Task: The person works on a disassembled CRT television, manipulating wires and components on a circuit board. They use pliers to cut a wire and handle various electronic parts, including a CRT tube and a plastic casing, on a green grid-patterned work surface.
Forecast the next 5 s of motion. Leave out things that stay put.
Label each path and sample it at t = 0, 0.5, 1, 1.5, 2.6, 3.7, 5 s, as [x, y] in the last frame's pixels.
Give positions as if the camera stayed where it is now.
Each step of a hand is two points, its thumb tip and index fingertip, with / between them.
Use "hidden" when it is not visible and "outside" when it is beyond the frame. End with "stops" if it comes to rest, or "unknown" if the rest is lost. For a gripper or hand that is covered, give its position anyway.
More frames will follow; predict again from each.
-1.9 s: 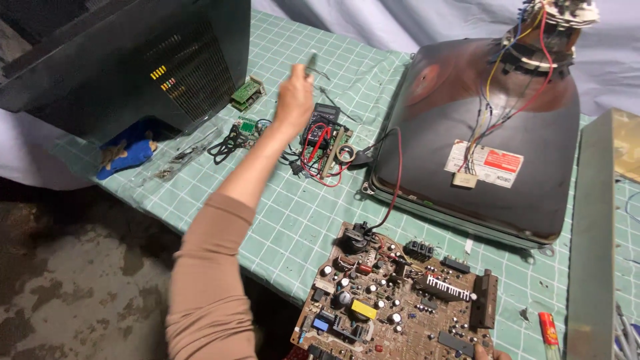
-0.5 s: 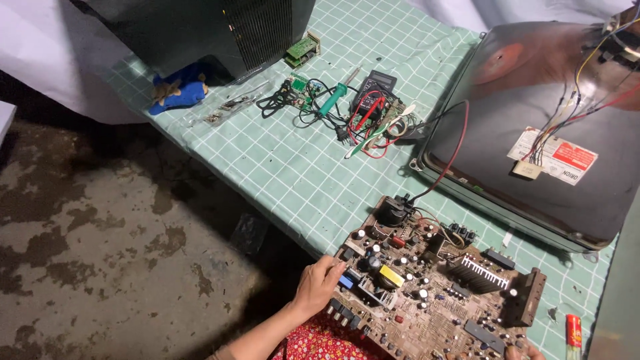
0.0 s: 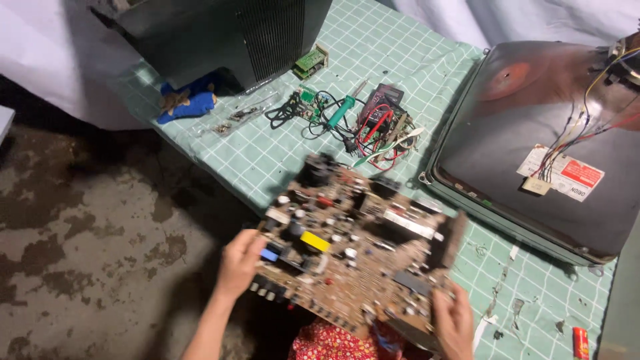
large brown circuit board: [355, 250] [299, 212] [294, 200] [293, 198] [270, 168] stops
red, yellow and blue yoke wires: [592, 105] [592, 105] [592, 105] [592, 105] [592, 105] [619, 95] [617, 96]
white connector with short wires: [537, 184] [537, 184] [537, 184] [537, 184] [537, 184] [539, 201] [549, 198]
left hand: [261, 244]/[265, 239] [221, 196]/[225, 198] [224, 173]/[228, 178] [230, 171]/[227, 175] [553, 159]/[565, 153] [592, 149]/[579, 158] [601, 153]/[593, 169]
right hand: [437, 298]/[441, 282] [368, 245]/[377, 232] [359, 237]/[372, 227] [363, 237]/[372, 232] [634, 156]/[629, 147] [631, 120]/[613, 121] [619, 122]/[606, 127]

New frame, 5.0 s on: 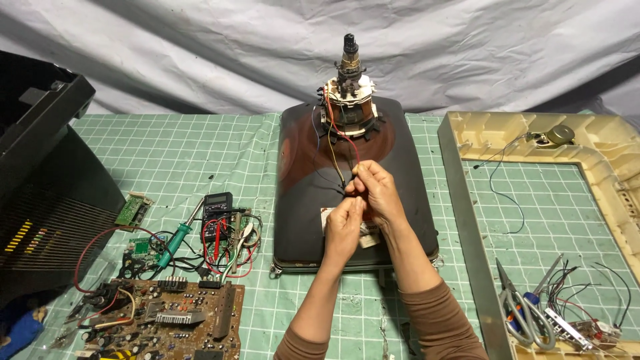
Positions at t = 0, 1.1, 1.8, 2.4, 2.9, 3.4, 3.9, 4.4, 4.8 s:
red, yellow and blue yoke wires: [343, 152] [334, 153] [340, 152] [338, 152] [336, 152] [333, 147] [335, 139] [334, 155] [335, 154]
white connector with short wires: [368, 239] [335, 240] [339, 252] [338, 255] hidden hidden hidden [337, 256] hidden
left hand: [359, 202]/[366, 213] [339, 195]/[319, 182] [334, 197]/[334, 194] [343, 204]/[342, 215] [340, 204]/[341, 217] [338, 207]/[340, 225] [345, 217]/[351, 234] [315, 213]/[313, 205] [326, 207]/[334, 211]
right hand: [361, 166]/[356, 172] [359, 165]/[356, 165] [331, 181]/[328, 184] [331, 178]/[332, 192] [328, 174]/[328, 186] [330, 167]/[336, 184] [328, 156]/[334, 173] [316, 185]/[325, 196] [316, 184]/[318, 195]

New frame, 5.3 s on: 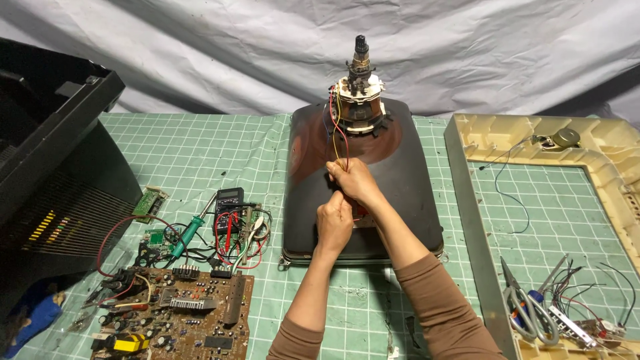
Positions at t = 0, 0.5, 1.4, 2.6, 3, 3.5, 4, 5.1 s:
red, yellow and blue yoke wires: [340, 143] [348, 138] [349, 153] [340, 128] stops
white connector with short wires: hidden hidden [342, 216] [326, 227] stops
left hand: [342, 199]/[345, 210] [351, 206]/[349, 207] [338, 205]/[340, 200] [299, 238]/[282, 221] [359, 333]/[348, 297] [366, 353]/[362, 321] [368, 348]/[369, 331] [385, 354]/[383, 320]
right hand: [329, 167]/[333, 182] [341, 155]/[338, 168] [341, 184]/[348, 196] outside outside/[529, 355] outside/[525, 354] outside/[526, 348] outside

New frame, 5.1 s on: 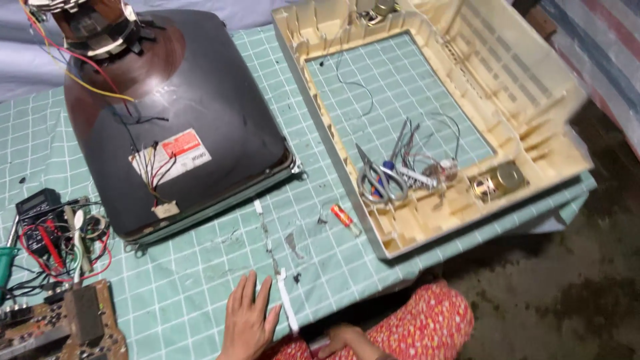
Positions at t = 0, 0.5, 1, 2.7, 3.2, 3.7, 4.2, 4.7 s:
beige plastic TV casing: [410, 120] [410, 120] [410, 120] [410, 120] [410, 120] [410, 120] [410, 120] [428, 123]

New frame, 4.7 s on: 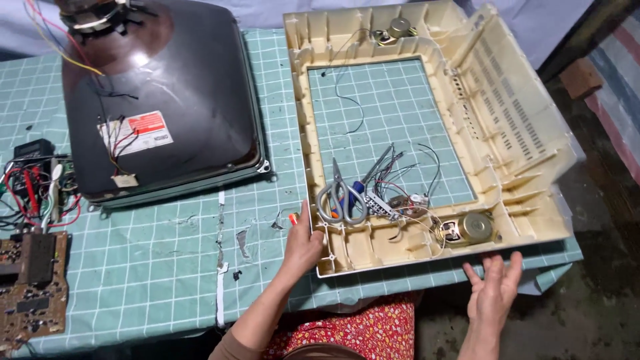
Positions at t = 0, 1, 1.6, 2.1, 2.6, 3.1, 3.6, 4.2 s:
beige plastic TV casing: [400, 138] [384, 148] [380, 148] [383, 147] [385, 150] [385, 148] [381, 149] [380, 146]
orange-red lighter: [294, 220] [294, 220] hidden hidden [245, 208] [219, 213] [213, 221] [213, 221]
left hand: [314, 237]/[304, 202] [306, 261]/[293, 217] [293, 227]/[290, 208] [284, 235]/[287, 205] [241, 218]/[237, 201] [211, 221]/[209, 209] [323, 209]/[323, 183] [397, 200]/[398, 193]
right hand: [499, 262]/[515, 254] [468, 263]/[504, 239] [468, 263]/[501, 242] [466, 265]/[499, 245] [470, 267]/[499, 243] [468, 265]/[501, 243] [468, 264]/[504, 248] [470, 262]/[505, 249]

